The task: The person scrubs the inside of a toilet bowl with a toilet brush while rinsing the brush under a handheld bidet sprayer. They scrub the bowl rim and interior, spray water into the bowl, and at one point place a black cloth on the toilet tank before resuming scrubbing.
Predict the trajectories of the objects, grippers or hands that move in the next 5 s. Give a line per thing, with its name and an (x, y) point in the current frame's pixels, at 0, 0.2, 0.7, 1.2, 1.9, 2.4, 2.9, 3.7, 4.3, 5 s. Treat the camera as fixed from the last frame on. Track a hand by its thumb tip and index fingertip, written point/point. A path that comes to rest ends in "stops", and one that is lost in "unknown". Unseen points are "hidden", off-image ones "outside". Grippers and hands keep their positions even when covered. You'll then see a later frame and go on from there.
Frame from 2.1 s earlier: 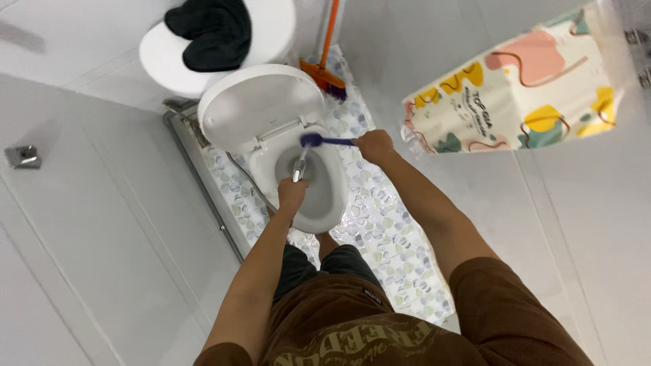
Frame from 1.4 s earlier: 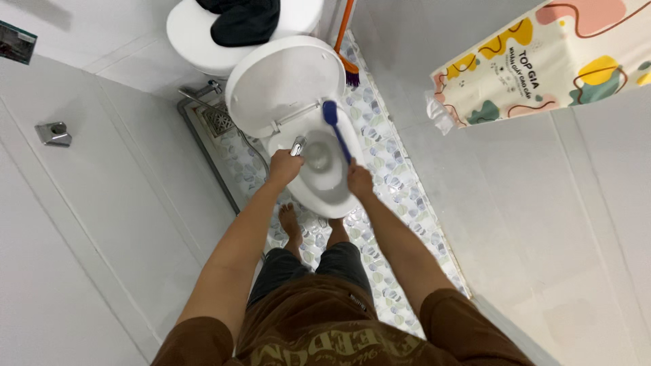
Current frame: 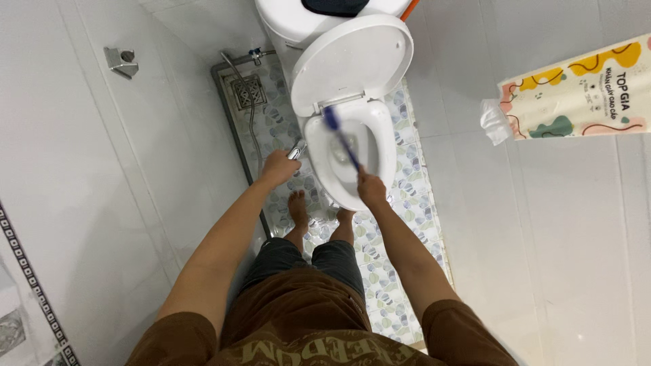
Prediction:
blue toilet brush: (343, 140) (348, 137) (334, 151) (348, 140) (341, 140) (346, 150) (344, 142) (348, 188) stops
chrome handheld bidet sprayer: (295, 151) (295, 157) (306, 163) (297, 157) (296, 159) (311, 151) (308, 155) (303, 171) (315, 193) (320, 207)
left hand: (297, 165)/(294, 167) (297, 169)/(291, 171) (306, 178)/(302, 180) (298, 172)/(294, 174) (299, 173)/(294, 175) (312, 165)/(308, 166) (309, 169)/(304, 172) (308, 183)/(303, 186) (320, 206)/(314, 207) (321, 219)/(317, 217)
right hand: (358, 173)/(358, 164) (359, 172)/(358, 168) (358, 179)/(356, 167) (360, 176)/(360, 165) (360, 172)/(359, 160) (367, 182)/(365, 171) (362, 178)/(362, 166) (372, 201)/(367, 188) (377, 205)/(371, 193) (376, 207)/(372, 197)

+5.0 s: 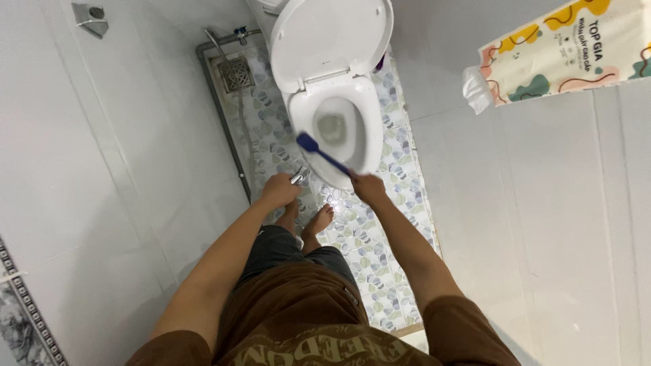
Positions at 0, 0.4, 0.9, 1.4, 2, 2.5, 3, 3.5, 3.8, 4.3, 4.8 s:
blue toilet brush: (328, 158) (336, 168) (340, 176) (320, 150) (346, 180) (373, 196) (377, 191) (363, 200) (382, 196) (381, 196) (362, 203)
chrome handheld bidet sprayer: (298, 177) (308, 171) (318, 164) (317, 163) (315, 172) (339, 176) (345, 183) (352, 190) (353, 192) (354, 193) (363, 192)
left hand: (299, 188)/(295, 187) (304, 182)/(303, 182) (316, 175)/(314, 173) (316, 177)/(312, 175) (310, 184)/(305, 179) (334, 189)/(328, 187) (339, 195)/(332, 195) (342, 201)/(336, 200) (344, 202)/(337, 201) (345, 205)/(340, 201) (355, 202)/(348, 202)
right hand: (355, 180)/(351, 172) (359, 190)/(355, 178) (361, 191)/(358, 180) (351, 179)/(349, 170) (372, 203)/(369, 193) (383, 217)/(379, 206) (385, 219)/(385, 210) (384, 224)/(383, 218) (386, 220)/(387, 220) (392, 223)/(392, 222) (386, 223)/(387, 229)

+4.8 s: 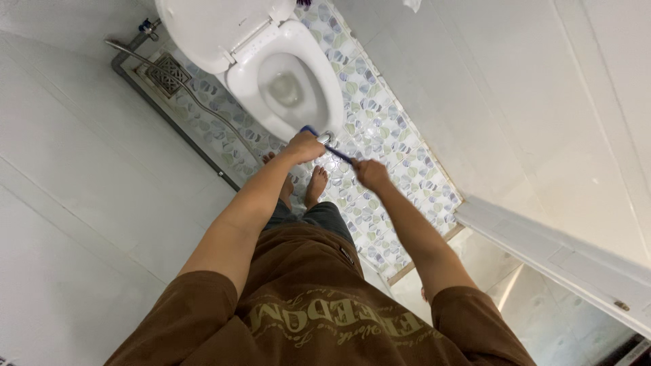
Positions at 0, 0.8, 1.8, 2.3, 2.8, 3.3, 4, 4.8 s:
blue toilet brush: (332, 149) (357, 149) (360, 86) (333, 62) (316, 47) (307, 47) (275, 68) (262, 76)
chrome handheld bidet sprayer: (323, 138) (327, 131) (326, 81) (312, 59) (296, 53) (284, 47) (249, 60) (226, 91)
left hand: (319, 151)/(313, 154) (327, 145)/(321, 142) (328, 97)/(326, 97) (314, 75)/(312, 77) (298, 68)/(297, 72) (285, 61)/(285, 64) (253, 69)/(253, 73) (232, 106)/(233, 111)
right hand: (361, 159)/(365, 164) (385, 158)/(382, 151) (391, 96)/(385, 87) (366, 81)/(362, 72) (354, 77)/(352, 66) (334, 79)/(335, 68) (307, 89)/(306, 80) (295, 94)/(292, 86)

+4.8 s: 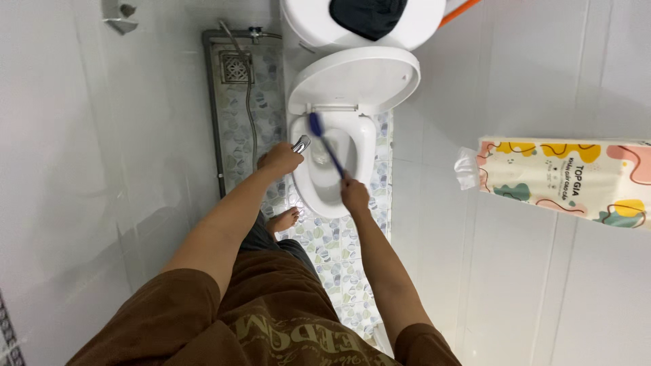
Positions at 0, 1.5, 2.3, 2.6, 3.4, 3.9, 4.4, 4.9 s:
blue toilet brush: (328, 148) (306, 179) (311, 188) (319, 189) (355, 239) (356, 245) (367, 221) (378, 204)
chrome handheld bidet sprayer: (300, 145) (273, 174) (293, 186) (298, 189) (340, 225) (354, 224) (362, 209) (369, 177)
left hand: (296, 160)/(293, 161) (270, 186)/(266, 182) (286, 199)/(280, 199) (290, 201)/(283, 200) (329, 232)/(323, 228) (344, 231)/(339, 224) (354, 218)/(348, 214) (360, 187)/(353, 184)
right hand: (343, 179)/(343, 170) (327, 188)/(325, 182) (337, 209)/(336, 199) (344, 216)/(343, 205) (358, 271)/(360, 262) (362, 273)/(360, 263) (367, 255)/(367, 243) (367, 231)/(372, 223)

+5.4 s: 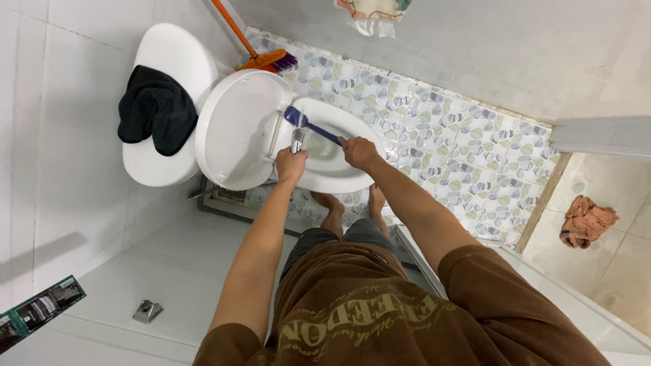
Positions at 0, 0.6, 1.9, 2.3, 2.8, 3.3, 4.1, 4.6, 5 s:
blue toilet brush: (315, 128) (311, 127) (297, 191) (296, 182) (301, 188) (289, 166) (316, 186) (305, 191) (277, 124)
chrome handheld bidet sprayer: (297, 141) (282, 155) (281, 199) (287, 215) (283, 220) (279, 220) (289, 226) (296, 222) (263, 181)
left hand: (304, 153)/(301, 160) (291, 167)/(289, 173) (291, 205)/(292, 208) (296, 221)/(299, 221) (295, 224)/(296, 227) (290, 224)/(292, 226) (302, 233)/(302, 234) (305, 226)/(297, 223) (275, 192)/(273, 193)
right hand: (344, 147)/(338, 137) (337, 148)/(332, 137) (327, 188)/(317, 182) (327, 185)/(331, 181) (327, 185)/(322, 178) (322, 174)/(316, 164) (350, 176)/(340, 171) (337, 186)/(329, 178) (295, 126)/(288, 137)

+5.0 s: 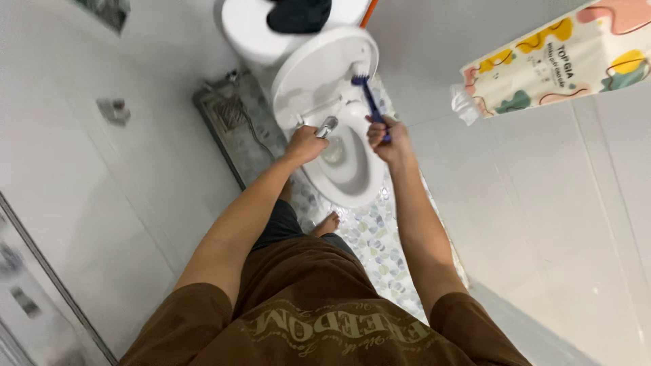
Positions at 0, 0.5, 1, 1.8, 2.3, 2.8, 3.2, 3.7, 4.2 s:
blue toilet brush: (370, 103) (374, 78) (378, 73) (392, 62) (390, 58) (385, 63) (377, 62) (381, 65) (374, 84)
chrome handheld bidet sprayer: (325, 127) (346, 71) (352, 82) (360, 64) (361, 58) (352, 62) (344, 58) (352, 59) (353, 78)
left hand: (326, 142)/(321, 143) (347, 88)/(334, 93) (348, 97)/(342, 99) (361, 77)/(357, 79) (360, 73)/(356, 74) (353, 78)/(348, 79) (344, 75)/(338, 75) (347, 75)/(342, 77) (350, 91)/(345, 93)
right hand: (379, 117)/(368, 119) (380, 84)/(380, 91) (381, 85)/(380, 93) (412, 60)/(393, 62) (403, 52)/(408, 57) (391, 71)/(381, 72) (380, 70)/(375, 74) (390, 71)/(377, 73) (393, 82)/(379, 78)

